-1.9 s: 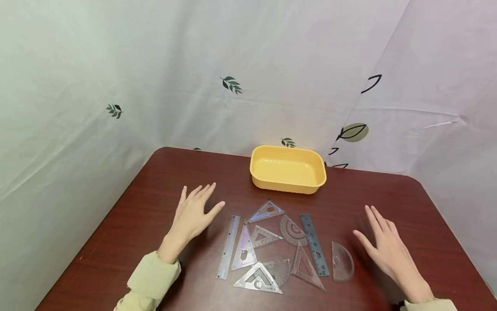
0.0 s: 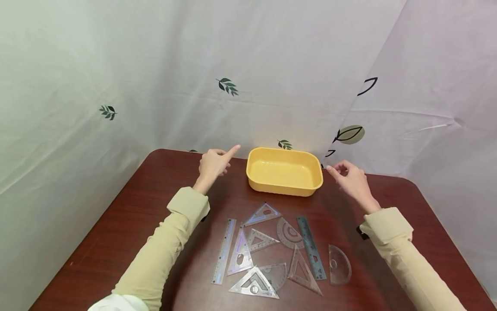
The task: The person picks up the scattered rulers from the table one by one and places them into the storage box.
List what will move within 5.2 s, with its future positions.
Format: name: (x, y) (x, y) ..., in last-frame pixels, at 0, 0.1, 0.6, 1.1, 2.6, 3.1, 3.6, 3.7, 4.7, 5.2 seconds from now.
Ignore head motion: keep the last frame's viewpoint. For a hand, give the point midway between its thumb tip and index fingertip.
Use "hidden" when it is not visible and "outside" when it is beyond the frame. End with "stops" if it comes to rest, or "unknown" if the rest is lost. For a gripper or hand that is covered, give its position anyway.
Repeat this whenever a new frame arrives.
left hand: (231, 153) (232, 153) (238, 151) (242, 158) (246, 164) (247, 167) stops
right hand: (330, 170) (329, 169) (324, 163) (320, 163) unknown

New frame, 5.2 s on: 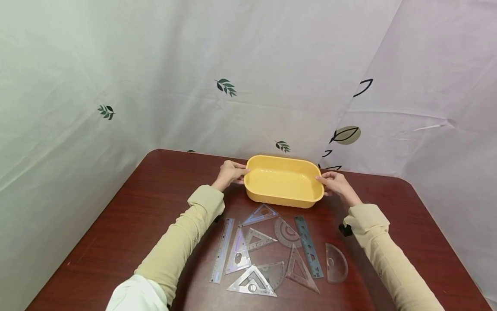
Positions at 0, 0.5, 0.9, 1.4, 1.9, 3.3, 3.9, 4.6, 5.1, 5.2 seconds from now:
right hand: (317, 178) (320, 179) (328, 181) (333, 191) (332, 211) (334, 261) (330, 267) (332, 264) (334, 260) (334, 258)

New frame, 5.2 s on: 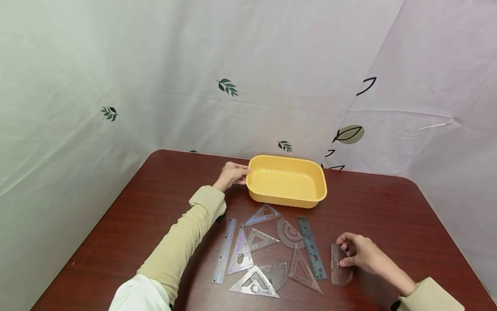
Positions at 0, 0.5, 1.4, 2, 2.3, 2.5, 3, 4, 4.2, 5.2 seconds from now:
clear plastic protractor: (341, 264) (341, 262) (329, 235) (321, 219) (315, 213) (311, 208) (306, 201) (287, 186) (286, 185) (280, 188)
right hand: (337, 259) (341, 249) (329, 222) (322, 206) (316, 199) (313, 195) (309, 189) (294, 177) (293, 176) (285, 182)

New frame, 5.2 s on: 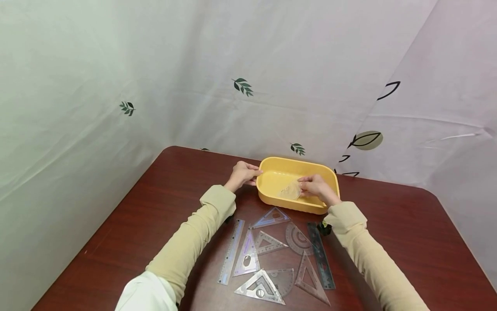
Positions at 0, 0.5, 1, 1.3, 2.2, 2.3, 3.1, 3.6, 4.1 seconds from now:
right hand: (297, 186) (296, 189) (296, 189) (295, 189) (296, 189) (297, 189) (299, 198) (299, 212) (301, 233)

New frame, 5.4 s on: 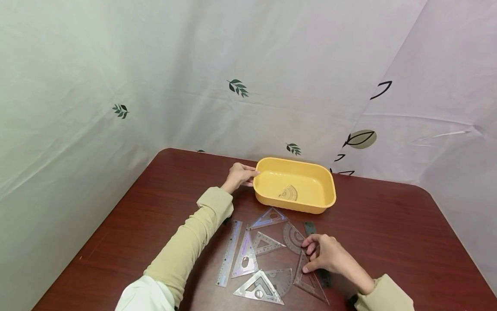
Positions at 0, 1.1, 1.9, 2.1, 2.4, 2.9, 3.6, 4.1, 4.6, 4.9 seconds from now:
clear long triangle ruler: (308, 277) (308, 277) (308, 278) (309, 278) (310, 280) (310, 281) (308, 280) (308, 272) (307, 256) (306, 246)
right hand: (301, 265) (302, 267) (301, 268) (301, 268) (302, 270) (303, 269) (300, 260) (299, 251) (298, 236) (297, 225)

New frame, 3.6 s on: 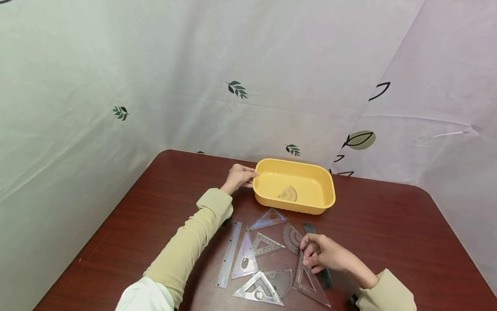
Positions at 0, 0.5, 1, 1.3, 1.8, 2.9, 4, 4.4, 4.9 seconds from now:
clear long triangle ruler: (308, 281) (307, 273) (306, 257) (305, 247) (303, 224) (294, 194) (292, 191) (290, 192) (289, 194)
right hand: (299, 261) (299, 252) (298, 237) (297, 226) (295, 205) (294, 177) (292, 175) (290, 179) (287, 185)

